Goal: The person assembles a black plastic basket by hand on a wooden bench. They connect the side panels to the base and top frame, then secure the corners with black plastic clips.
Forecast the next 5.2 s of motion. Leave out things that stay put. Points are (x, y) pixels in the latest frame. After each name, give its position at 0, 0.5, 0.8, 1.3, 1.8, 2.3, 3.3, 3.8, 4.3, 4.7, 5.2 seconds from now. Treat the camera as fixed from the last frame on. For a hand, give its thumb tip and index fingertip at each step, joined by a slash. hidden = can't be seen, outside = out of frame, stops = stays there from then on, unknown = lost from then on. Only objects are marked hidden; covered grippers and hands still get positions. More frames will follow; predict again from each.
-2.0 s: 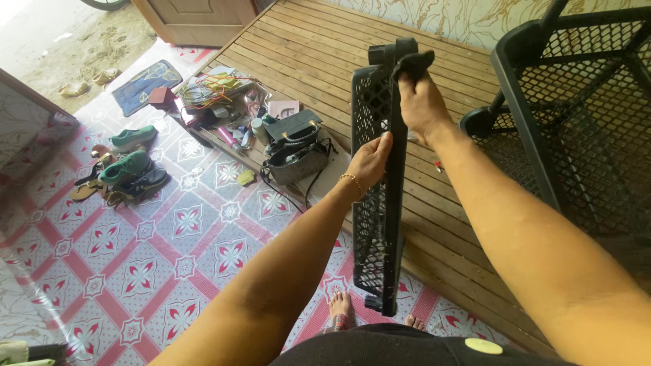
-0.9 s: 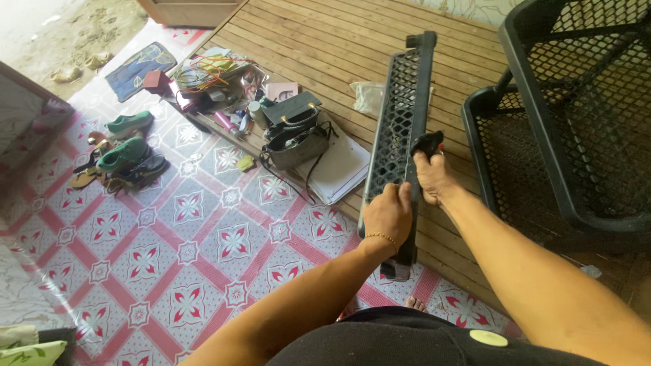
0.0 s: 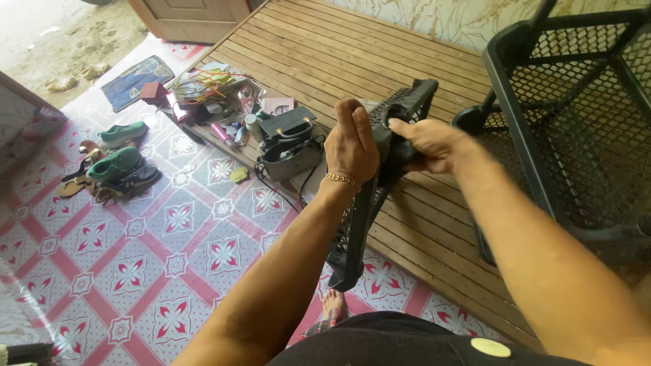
black plastic mesh basket tray: (374, 178) (363, 182) (367, 187) (382, 186) (400, 197) (400, 180) (394, 150) (393, 144) (374, 137) (372, 137) (376, 148)
dark wiping cloth: (401, 142) (400, 97) (368, 109) (395, 91) (375, 97) (375, 72) (420, 90) (417, 104) (401, 118) (403, 139) (420, 156)
left hand: (359, 111)/(356, 106) (341, 100)/(343, 99) (328, 84)/(324, 88) (354, 60)/(354, 67) (359, 110)/(346, 87) (354, 102)/(341, 90) (392, 136)/(386, 143) (401, 186)/(391, 167) (381, 168)/(383, 171) (373, 162)/(379, 161) (338, 91)/(375, 109)
right hand: (396, 123)/(394, 136) (379, 87)/(372, 105) (359, 103)/(365, 125) (377, 101)/(383, 85) (384, 120)/(398, 116) (382, 67)/(379, 37) (407, 91)/(410, 91) (414, 99)/(422, 95) (393, 116)/(404, 111) (393, 138)/(409, 136) (420, 166)/(408, 158)

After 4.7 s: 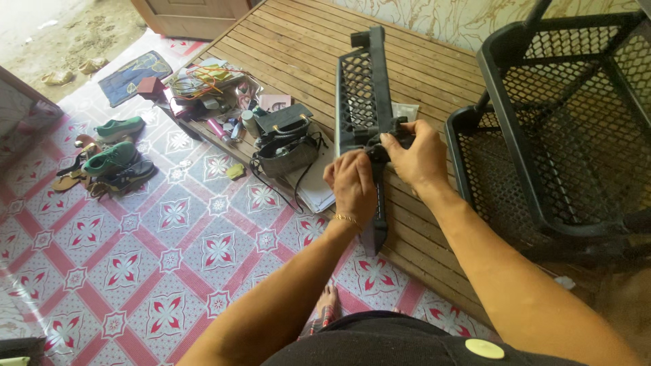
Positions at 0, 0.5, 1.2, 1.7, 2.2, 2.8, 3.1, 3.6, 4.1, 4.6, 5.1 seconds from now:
black plastic mesh basket tray: (364, 132) (368, 143) (349, 143) (360, 139) (370, 140) (366, 139) (391, 141) (398, 144) (374, 164) (389, 161) (380, 152)
dark wiping cloth: (395, 134) (410, 151) (357, 127) (366, 154) (409, 214) (375, 114) (425, 96) (462, 110) (486, 114) (492, 71) (420, 95)
left hand: (364, 156)/(371, 156) (330, 86)/(368, 105) (327, 78)/(352, 93) (354, 81)/(360, 89) (362, 76)/(371, 88) (328, 73)/(382, 89) (363, 77)/(411, 98) (351, 98)/(340, 103) (267, 101)/(272, 112) (301, 106)/(286, 113) (297, 104)/(290, 102)
right hand: (384, 133)/(401, 131) (411, 160)/(399, 153) (353, 136)/(354, 123) (365, 158)/(375, 139) (397, 204)/(397, 201) (369, 142)/(372, 120) (392, 97)/(422, 86) (437, 110)/(446, 108) (472, 108)/(467, 92) (485, 70)/(488, 71) (419, 91)/(426, 89)

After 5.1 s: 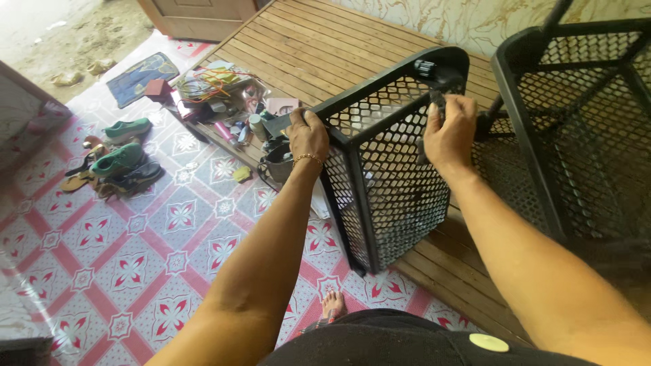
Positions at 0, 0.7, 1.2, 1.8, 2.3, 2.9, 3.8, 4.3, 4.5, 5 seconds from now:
dark wiping cloth: (435, 106) (358, 121) (373, 106) (339, 122) (334, 128) (361, 129) (412, 153) (344, 135) (337, 127) (338, 122)
right hand: (435, 102)/(443, 100) (353, 125)/(353, 117) (368, 105)/(376, 106) (347, 129)/(337, 114) (341, 136)/(328, 124) (360, 117)/(360, 102) (375, 146)/(359, 156) (339, 130)/(340, 121) (335, 135)/(337, 122) (333, 127)/(346, 117)

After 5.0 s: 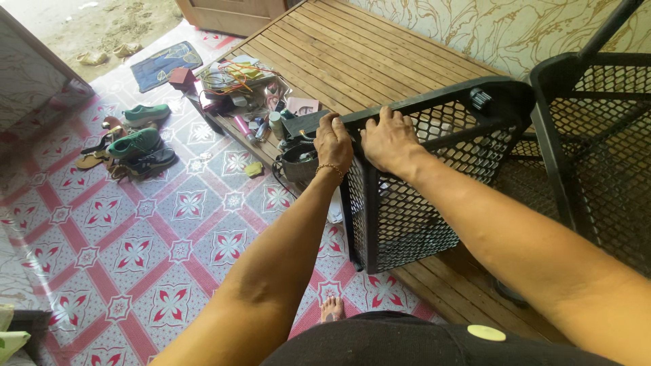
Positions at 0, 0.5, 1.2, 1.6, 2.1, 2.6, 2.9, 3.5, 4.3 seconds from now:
black plastic mesh basket tray: (422, 175) (440, 181) (429, 179) (428, 173) (423, 168) (423, 167) (416, 163) (411, 165) (417, 169)
dark wiping cloth: (366, 130) (437, 142) (479, 132) (428, 162) (447, 99) (383, 109) (368, 109) (392, 157) hidden
left hand: (337, 119)/(336, 115) (358, 110)/(361, 103) (350, 103)/(352, 99) (363, 108)/(354, 88) (360, 112)/(334, 88) (361, 119)/(333, 93) (358, 118)/(329, 94) (353, 115)/(328, 93) (348, 102)/(344, 76)
right hand: (362, 135)/(375, 126) (425, 120)/(433, 115) (488, 141)/(474, 123) (438, 134)/(444, 135) (447, 109)/(454, 105) (370, 112)/(387, 115) (360, 120)/(366, 117) (380, 117)/(382, 110) (423, 109)/(435, 109)

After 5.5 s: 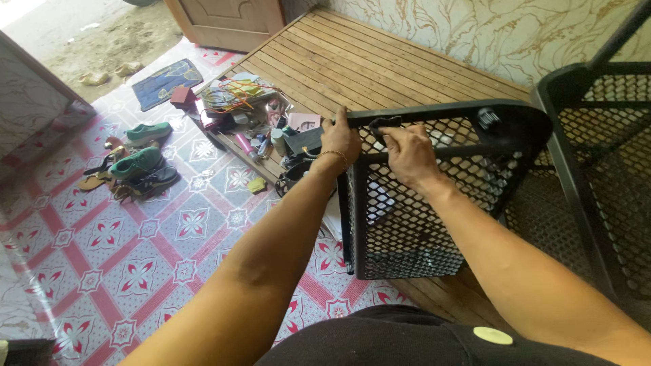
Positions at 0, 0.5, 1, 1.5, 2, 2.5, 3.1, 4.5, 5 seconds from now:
black plastic mesh basket tray: (425, 191) (440, 195) (437, 196) (440, 194) (442, 193) (435, 196) (436, 200) (440, 203) (441, 207)
dark wiping cloth: (384, 126) (435, 139) (479, 141) (485, 182) (543, 147) (514, 145) (575, 149) (511, 172) (513, 162)
left hand: (356, 131)/(343, 106) (366, 123)/(362, 95) (370, 127)/(370, 104) (445, 184)/(431, 122) (443, 185)/(436, 128) (441, 188)/(426, 131) (440, 189)/(425, 131) (439, 194)/(423, 137) (441, 198)/(424, 142)
right hand: (388, 135)/(386, 131) (391, 158)/(402, 134) (473, 144)/(478, 128) (492, 170)/(482, 156) (492, 165)/(526, 149) (455, 137)/(473, 118) (561, 160)/(560, 165) (479, 172)/(480, 167) (472, 163)/(467, 158)

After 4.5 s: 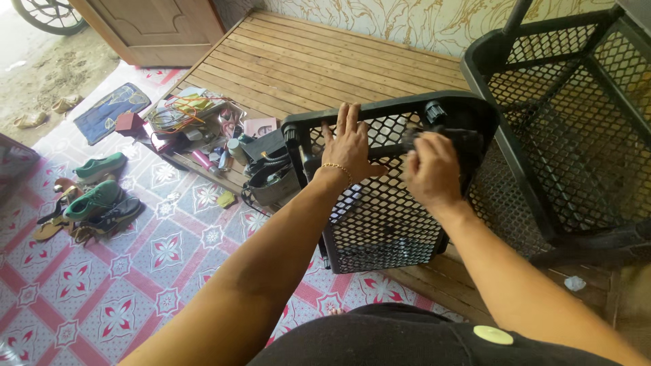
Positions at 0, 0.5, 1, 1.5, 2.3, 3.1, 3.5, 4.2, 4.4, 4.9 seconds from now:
black plastic mesh basket tray: (387, 183) (388, 186) (385, 185) (383, 186) (382, 186) (392, 186) (382, 169) (372, 193) (373, 191) (383, 188)
dark wiping cloth: (442, 142) (443, 132) (484, 119) (451, 135) (463, 127) (491, 127) (424, 72) (389, 117) (410, 110) (400, 110)
left hand: (384, 174)/(360, 124) (386, 178)/(362, 128) (386, 176)/(358, 129) (385, 178)/(358, 130) (385, 179)/(356, 130) (375, 187)/(348, 139) (350, 160)/(298, 123) (342, 129)/(301, 110) (347, 130)/(306, 109) (357, 128)/(320, 106)
right hand: (415, 148)/(417, 143) (409, 140)/(405, 136) (472, 136)/(472, 134) (411, 147)/(416, 145) (452, 145)/(447, 152) (478, 124)/(485, 115) (406, 69)/(411, 64) (390, 120)/(387, 115) (379, 105)/(377, 109) (410, 110)/(416, 127)

